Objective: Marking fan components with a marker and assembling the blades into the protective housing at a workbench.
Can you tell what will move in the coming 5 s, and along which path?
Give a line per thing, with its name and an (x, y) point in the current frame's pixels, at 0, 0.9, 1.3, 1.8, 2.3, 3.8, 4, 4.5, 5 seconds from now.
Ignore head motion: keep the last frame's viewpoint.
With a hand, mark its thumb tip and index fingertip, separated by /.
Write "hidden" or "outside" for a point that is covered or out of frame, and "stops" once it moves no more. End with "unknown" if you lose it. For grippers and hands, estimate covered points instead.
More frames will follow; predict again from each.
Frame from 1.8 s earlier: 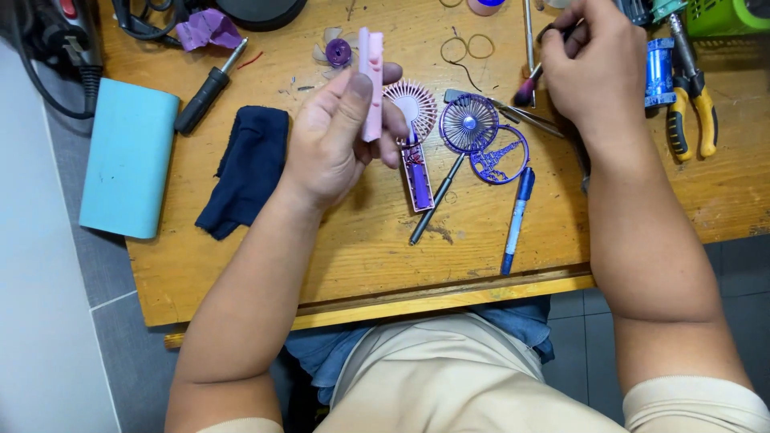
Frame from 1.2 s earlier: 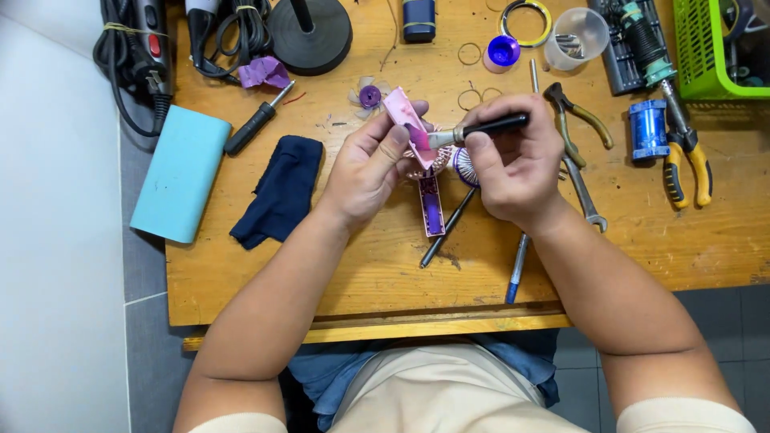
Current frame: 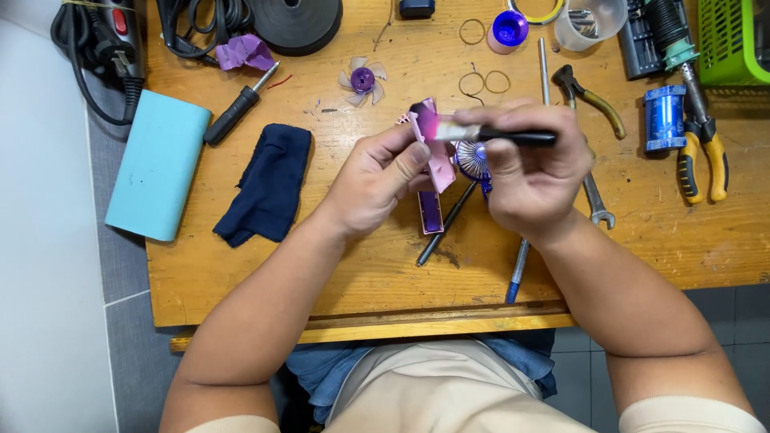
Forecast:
pink fan handle cover: (433, 147) (424, 140) (410, 127) (434, 148) (428, 146) (425, 138) (426, 146) (432, 150) (433, 157)
pink-bristled brush with black handle: (484, 132) (488, 132) (474, 164) (521, 133) (477, 153) (473, 176) (482, 130) (510, 138) (495, 165)
left hand: (424, 151)/(447, 136) (416, 140)/(439, 149) (402, 131)/(429, 106) (431, 158)/(449, 158) (422, 148)/(451, 126) (412, 136)/(437, 118) (416, 140)/(436, 118) (425, 152)/(447, 130) (433, 163)/(454, 154)
right hand: (489, 146)/(499, 126) (500, 149)/(513, 126) (477, 156)/(484, 150) (544, 151)/(563, 132) (486, 162)/(483, 149) (471, 177)/(467, 174) (500, 142)/(486, 132) (539, 150)/(531, 129) (498, 152)/(492, 159)

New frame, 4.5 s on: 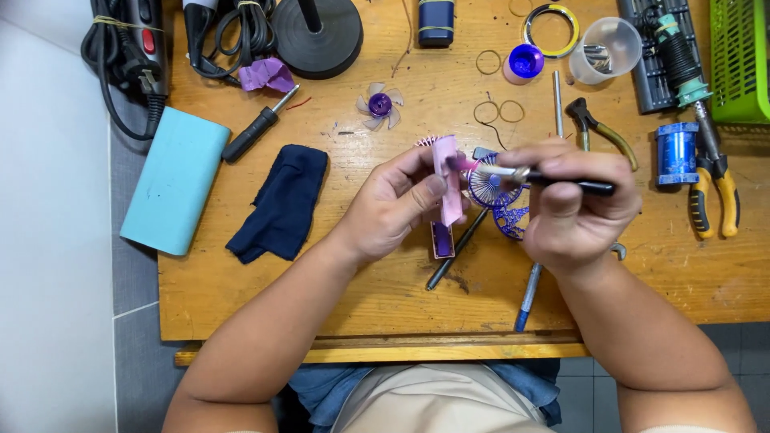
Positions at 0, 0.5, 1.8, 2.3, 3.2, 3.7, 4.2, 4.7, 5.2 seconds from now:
pink fan handle cover: (449, 180) (449, 188) (437, 161) (441, 169) (428, 161) (448, 169) (414, 172) (404, 166) (414, 165)
pink-bristled brush with black handle: (529, 177) (511, 200) (500, 184) (511, 192) (497, 196) (553, 149) (523, 189) (461, 207) (574, 165)
left hand: (443, 183)/(463, 162) (450, 195)/(470, 186) (439, 181)/(445, 138) (438, 182)/(449, 138) (425, 167)/(436, 124) (444, 184)/(453, 146) (438, 180)/(426, 155) (389, 139)/(432, 148) (424, 164)/(434, 153)
right hand: (560, 192)/(550, 170) (517, 190)/(509, 194) (511, 205)/(513, 186) (531, 177)/(516, 179) (515, 175)/(502, 186) (601, 146)/(582, 138) (567, 208)/(552, 182) (472, 218)/(467, 208) (594, 215)/(571, 167)

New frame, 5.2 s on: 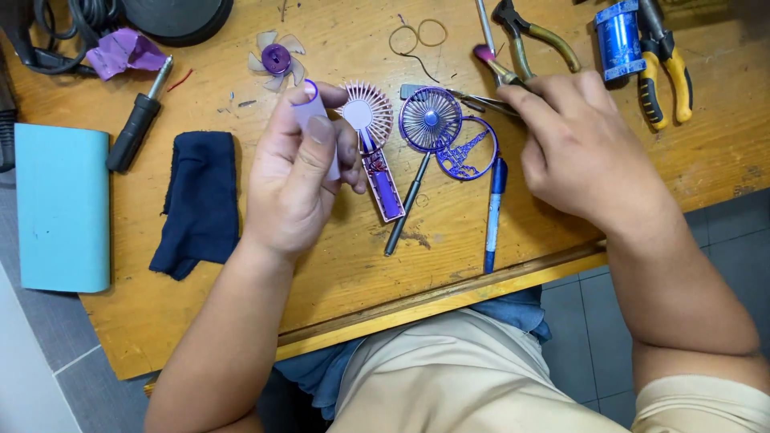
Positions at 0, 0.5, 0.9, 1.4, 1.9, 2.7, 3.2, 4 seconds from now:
pink fan handle cover: (315, 126) (331, 137) (335, 127) (370, 141) (400, 157) stops
blue marker: (494, 216) (489, 224) (447, 35) (541, 9) (519, 122) (517, 120) (515, 118) (516, 139)
left hand: (323, 123)/(340, 106) (322, 130)/(363, 92) (331, 123)/(363, 83) (381, 160)/(378, 120) (390, 152)/(400, 120) (371, 154)/(402, 127) (366, 155)/(397, 124) (367, 151)/(394, 120)
right hand: (540, 134)/(506, 85) (487, 225)/(487, 213) (445, 64)/(439, 64) (549, 2)/outside (506, 149)/(520, 127) (514, 145)/(517, 123) (518, 147)/(524, 124) (477, 162)/(509, 138)

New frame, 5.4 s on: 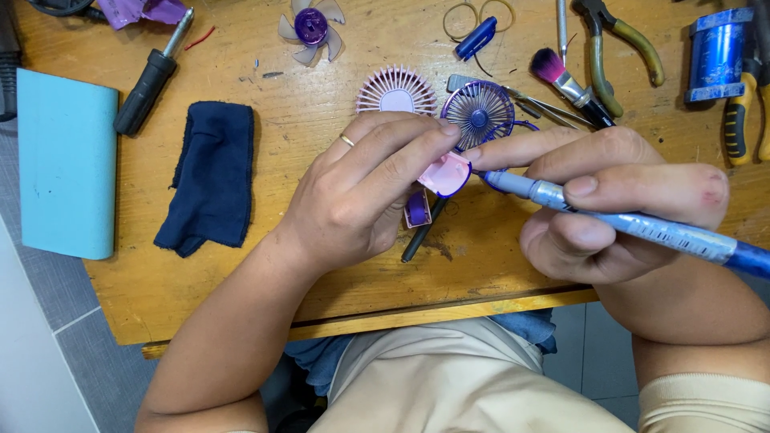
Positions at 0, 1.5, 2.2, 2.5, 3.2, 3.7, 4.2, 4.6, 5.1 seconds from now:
left hand: (413, 168)/(445, 132) (433, 189)/(453, 147) (433, 179)/(448, 140) (432, 179)/(449, 140) (433, 176)/(447, 140) (434, 174)/(444, 136) (437, 177)/(441, 141) stops
right hand: (570, 221)/(604, 191) (578, 220)/(626, 192) (549, 228)/(602, 200) (542, 225)/(597, 201) (537, 223)/(608, 202) (537, 236)/(588, 203) (540, 229)/(591, 204) (536, 231)/(595, 207) (531, 231)/(594, 207)

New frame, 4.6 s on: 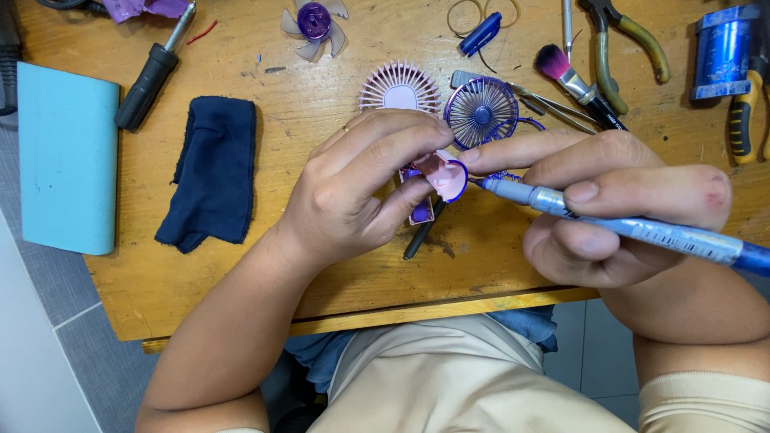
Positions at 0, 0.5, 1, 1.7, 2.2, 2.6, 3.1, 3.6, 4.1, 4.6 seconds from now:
left hand: (440, 171)/(444, 137) (441, 171)/(444, 137) (444, 168)/(439, 135) (443, 166)/(436, 136) (438, 173)/(432, 139) (440, 173)/(431, 141) (440, 169)/(428, 142) (440, 166)/(416, 142) stops
right hand: (542, 227)/(603, 203) (537, 227)/(602, 203) (575, 227)/(610, 191) (550, 235)/(594, 200) (546, 231)/(602, 201) (553, 227)/(598, 201) (559, 229)/(591, 201) (578, 226)/(604, 188) (572, 227)/(602, 193) (550, 224)/(598, 194)

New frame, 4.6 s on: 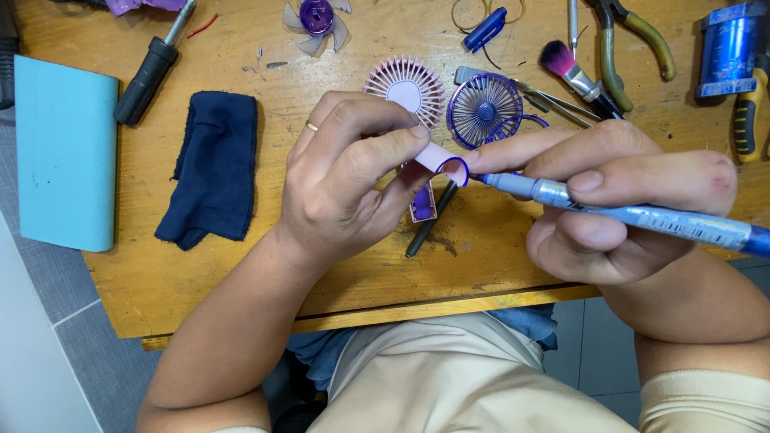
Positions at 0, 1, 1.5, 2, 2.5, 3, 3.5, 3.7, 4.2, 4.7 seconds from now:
pink fan handle cover: (440, 162) (440, 159) (439, 157) (373, 92) (345, 102) (374, 145) (368, 123) (369, 114) (364, 116) (376, 139)
blue marker: (626, 212) (628, 212) (626, 211) (569, 17) outside (539, 112) (610, 114) (617, 110) (604, 121) (532, 147)
blue marker cap: (485, 29) (485, 29) (485, 29) (485, 29) (481, 31) (429, 149) (406, 138) (401, 133) (401, 137) (415, 160)
left hand: (441, 158)/(421, 133) (438, 155)/(420, 132) (437, 153)/(419, 130) (383, 117)/(376, 75) (353, 104)/(388, 81) (437, 149)/(437, 108) (407, 131)/(420, 105) (412, 134)/(423, 105) (407, 138)/(423, 108) (431, 153)/(436, 124)
right hand: (555, 222)/(606, 191) (564, 223)/(599, 187) (550, 223)/(597, 187) (532, 16)/(522, 4) (493, 45)/(484, 13) (456, 143)/(506, 119) (608, 122)/(562, 67) (574, 117)/(551, 84) (549, 135)/(526, 103) (461, 157)/(458, 127)

